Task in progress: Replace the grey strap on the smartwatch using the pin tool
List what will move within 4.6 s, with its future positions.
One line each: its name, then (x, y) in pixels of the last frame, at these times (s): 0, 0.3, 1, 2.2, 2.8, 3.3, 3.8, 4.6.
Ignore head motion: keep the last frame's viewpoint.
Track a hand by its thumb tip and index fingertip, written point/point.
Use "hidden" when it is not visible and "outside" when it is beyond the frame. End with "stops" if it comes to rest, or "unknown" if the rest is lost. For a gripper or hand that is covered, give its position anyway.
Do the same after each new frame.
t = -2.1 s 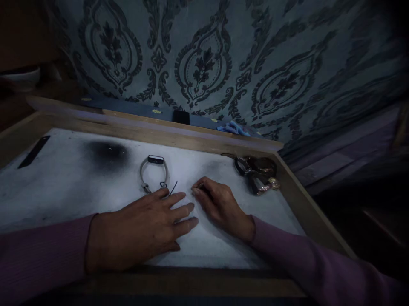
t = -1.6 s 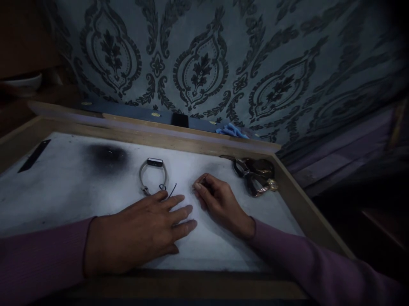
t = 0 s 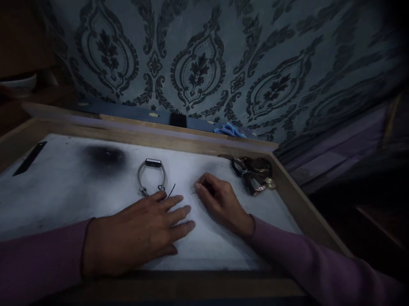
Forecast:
left hand: (177, 248)/(195, 226) (186, 232)/(193, 213) (190, 231)/(193, 214) (191, 234)/(193, 211) (192, 235)/(193, 211) (190, 234)/(194, 211) (188, 235)/(193, 211) (192, 237)/(196, 211)
right hand: (196, 184)/(199, 194) (199, 186)/(200, 193) (205, 191)/(204, 196) stops

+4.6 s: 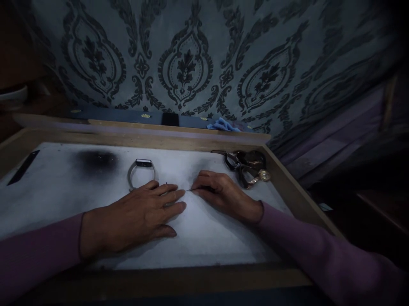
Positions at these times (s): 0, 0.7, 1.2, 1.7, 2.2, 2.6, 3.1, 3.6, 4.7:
left hand: (181, 233)/(186, 208) (178, 229)/(187, 207) (176, 230)/(186, 207) (173, 230)/(186, 206) (173, 229)/(186, 205) (172, 230)/(185, 205) stops

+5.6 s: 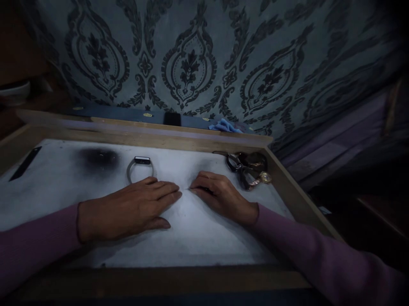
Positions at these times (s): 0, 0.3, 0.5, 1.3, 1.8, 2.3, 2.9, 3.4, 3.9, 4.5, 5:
smartwatch with grey strap: (141, 167) (141, 167) (141, 167) (141, 167) (141, 167) (141, 167) (141, 167) (141, 167) (141, 167) (133, 164) (130, 164)
small metal pin tool: (189, 189) (189, 189) (189, 188) (189, 189) (189, 190) (189, 190) (188, 189) (186, 190) (188, 190) (184, 191) (177, 194)
left hand: (173, 225)/(185, 198) (176, 219)/(180, 198) (178, 218)/(181, 197) (175, 215)/(181, 196) (172, 217)/(179, 199) (173, 215)/(180, 199) (171, 215)/(179, 195) (171, 216)/(178, 196) (168, 217)/(177, 196) (172, 198)/(173, 194) (173, 193)/(167, 201)
right hand: (192, 188)/(191, 194) (192, 187)/(191, 193) (192, 188)/(191, 193) (192, 189)/(190, 194) (191, 188)/(190, 195) (191, 188)/(190, 196) (193, 188)/(192, 196) (189, 189)/(190, 196) (190, 189)/(190, 195) (187, 190)/(188, 196) (174, 193)/(181, 197)

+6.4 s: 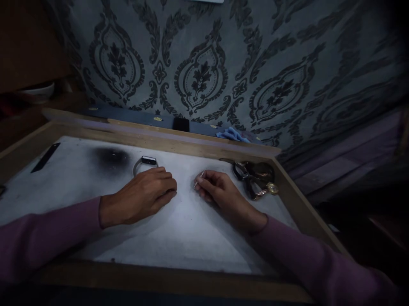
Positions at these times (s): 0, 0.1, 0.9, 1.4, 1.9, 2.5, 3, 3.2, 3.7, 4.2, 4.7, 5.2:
left hand: (176, 191)/(173, 198) (175, 190)/(173, 198) (175, 194)/(169, 200) (174, 194)/(169, 200) (175, 195)/(169, 201) (175, 195)/(167, 202) (175, 195)/(169, 202) (174, 195)/(169, 202) (175, 195)/(170, 202) (175, 195)/(169, 201) (180, 196)/(180, 200) (188, 204)/(193, 197)
right hand: (192, 176)/(197, 187) (192, 178)/(196, 188) (193, 187)/(196, 195) (196, 181)/(200, 191) (195, 186)/(197, 194) (200, 179)/(204, 189) (197, 184)/(203, 194) (199, 179)/(204, 190) (203, 180)/(206, 188) (204, 180)/(206, 189) (201, 179)/(204, 185) (206, 186)/(206, 189)

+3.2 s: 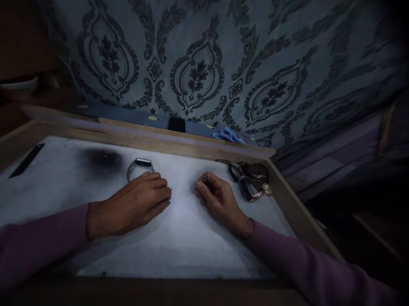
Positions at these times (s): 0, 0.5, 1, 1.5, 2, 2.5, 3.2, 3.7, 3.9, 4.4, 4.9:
left hand: (170, 200)/(165, 207) (171, 200)/(165, 207) (170, 200)/(164, 207) (176, 201)/(176, 205) (184, 208)/(189, 201) (184, 207)/(188, 200) (183, 208)/(188, 199) stops
right hand: (196, 182)/(200, 193) (200, 184)/(203, 192) (201, 184)/(203, 193) (198, 182)/(200, 188) (202, 189)/(202, 192) (201, 191)/(199, 193) stops

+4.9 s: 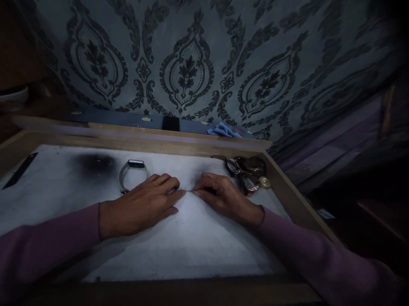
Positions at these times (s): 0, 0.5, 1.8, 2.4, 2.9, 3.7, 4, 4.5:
smartwatch with grey strap: (134, 173) (134, 173) (134, 173) (132, 172) (131, 172) (144, 167) (148, 168) (150, 168)
small metal pin tool: (190, 190) (189, 190) (189, 191) (182, 195) (180, 196) (181, 200) stops
left hand: (175, 207)/(182, 199) (175, 205)/(179, 200) (174, 196)/(177, 199) (174, 193)/(176, 200) (171, 194)/(172, 200) (178, 202)/(175, 207) stops
right hand: (194, 190)/(195, 195) (194, 190)/(194, 194) (193, 189)/(193, 194) (185, 194)/(187, 200) (184, 196)/(183, 201) (183, 199)/(176, 203) (182, 200)/(175, 204) (182, 200)/(178, 207)

